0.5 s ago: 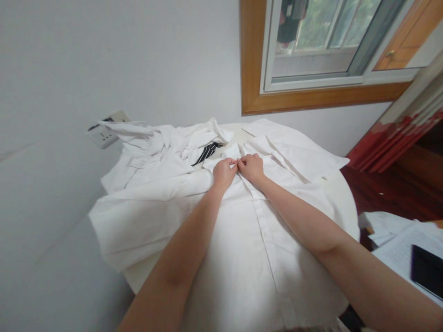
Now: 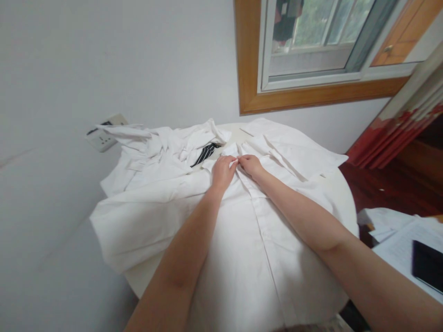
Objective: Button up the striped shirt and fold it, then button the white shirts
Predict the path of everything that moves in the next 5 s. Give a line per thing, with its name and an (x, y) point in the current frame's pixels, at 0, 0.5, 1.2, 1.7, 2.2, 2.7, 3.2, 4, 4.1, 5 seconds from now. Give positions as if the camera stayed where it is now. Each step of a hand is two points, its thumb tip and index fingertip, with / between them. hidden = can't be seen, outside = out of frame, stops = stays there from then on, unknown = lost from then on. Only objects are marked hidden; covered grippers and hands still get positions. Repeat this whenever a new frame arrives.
left hand: (236, 162)/(237, 161) (234, 159)/(234, 161) (234, 161)/(235, 162) (235, 161)/(235, 163) (238, 161)/(235, 162) (225, 155)/(226, 160) (238, 164)/(244, 161) (238, 180)/(245, 177) (239, 180)/(243, 178) (244, 183)/(241, 186)
right hand: (238, 157)/(238, 166) (237, 158)/(236, 165) (236, 159)/(234, 163) (235, 158)/(240, 166) (235, 161)/(237, 164) (240, 151)/(243, 158) (271, 154)/(271, 161) (272, 155)/(273, 165) (271, 156)/(272, 166) (246, 185)/(241, 183)

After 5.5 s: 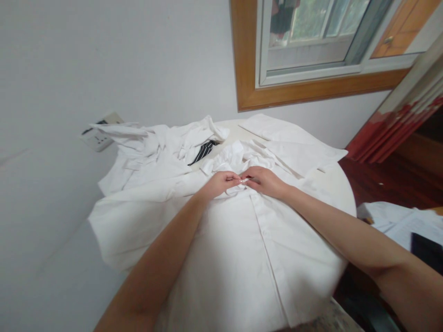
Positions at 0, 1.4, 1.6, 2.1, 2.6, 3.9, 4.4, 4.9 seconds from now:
left hand: (241, 183)/(242, 184) (242, 174)/(245, 177) (242, 175)/(245, 177) (244, 175)/(243, 175) (246, 177)/(243, 170) (246, 176)/(248, 172) (230, 173)/(234, 170) (253, 191)/(256, 188)
right hand: (245, 183)/(240, 182) (248, 177)/(243, 177) (247, 178)/(244, 177) (248, 179)/(248, 179) (251, 180)/(248, 176) (251, 179)/(247, 178) (269, 165)/(264, 163) (270, 164)/(266, 162)

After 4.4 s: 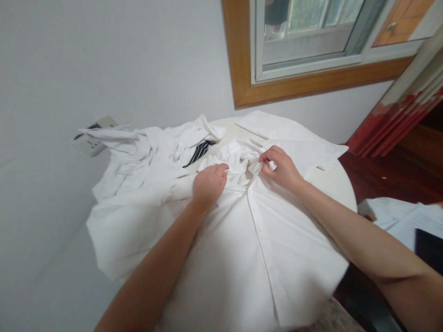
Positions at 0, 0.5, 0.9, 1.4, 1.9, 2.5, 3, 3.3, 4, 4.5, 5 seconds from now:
left hand: (226, 175)/(229, 171) (249, 193)/(253, 190) (252, 199)/(253, 196) (251, 199)/(249, 195) (252, 198)/(252, 196) (253, 199)/(251, 198) (251, 196)/(253, 192) (253, 197)/(252, 194) (253, 198)/(250, 198) (253, 195)/(251, 199) (241, 181)/(240, 181)
right hand: (265, 166)/(260, 164) (266, 165)/(262, 163) (266, 165)/(262, 164) (266, 166)/(262, 164) (264, 169)/(258, 169) (254, 195)/(256, 198) (254, 187)/(261, 192) (255, 188)/(259, 192) (254, 202)/(251, 197) (254, 201)/(254, 198) (260, 185)/(262, 184)

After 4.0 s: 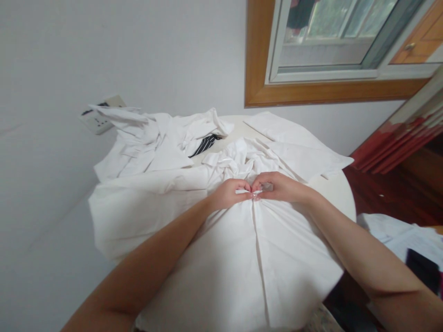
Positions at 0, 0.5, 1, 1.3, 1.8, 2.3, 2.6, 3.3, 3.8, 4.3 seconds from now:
white button-up shirt: (238, 229) (238, 228) (237, 226) (230, 202) (228, 224) (230, 221) stops
left hand: (255, 196)/(251, 196) (255, 193)/(253, 197) (245, 177)/(244, 178) (225, 151)/(222, 151) (241, 176)/(247, 171) (245, 182)/(253, 178) (244, 180)/(249, 178) (247, 180)/(245, 180) (251, 189)/(242, 194) (247, 184)/(242, 192)
right hand: (257, 199)/(254, 194) (257, 198)/(256, 196) (265, 183)/(266, 183) (270, 147)/(269, 146) (266, 149)/(270, 149) (272, 149)/(275, 150) (268, 152)/(274, 150) (254, 174)/(248, 169) (252, 191)/(246, 189) (246, 187)/(248, 187)

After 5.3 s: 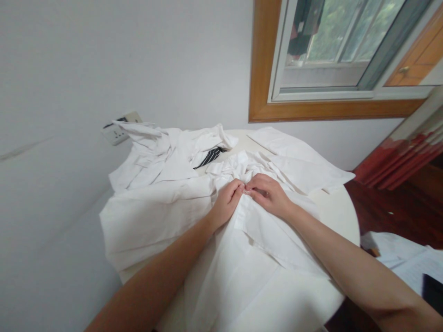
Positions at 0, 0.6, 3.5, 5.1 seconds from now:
white button-up shirt: (232, 235) (231, 241) hidden (142, 181)
right hand: (249, 192)/(246, 193) (248, 191)/(246, 193) (275, 171)/(274, 151) unknown

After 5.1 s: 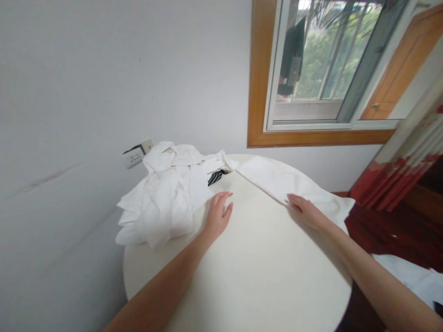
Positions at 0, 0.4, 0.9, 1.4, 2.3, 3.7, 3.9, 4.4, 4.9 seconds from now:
white button-up shirt: hidden (279, 207) (267, 200) (262, 202) (261, 203) (256, 255) (256, 254) (264, 275) (252, 242)
left hand: (229, 203)/(232, 195) (221, 200)/(218, 192) (214, 198)/(207, 193) (214, 196)/(216, 193) (236, 194)/(229, 185) (246, 228)/(247, 210) (246, 228)/(247, 213) (239, 195)/(240, 200) (221, 142)/(219, 146)

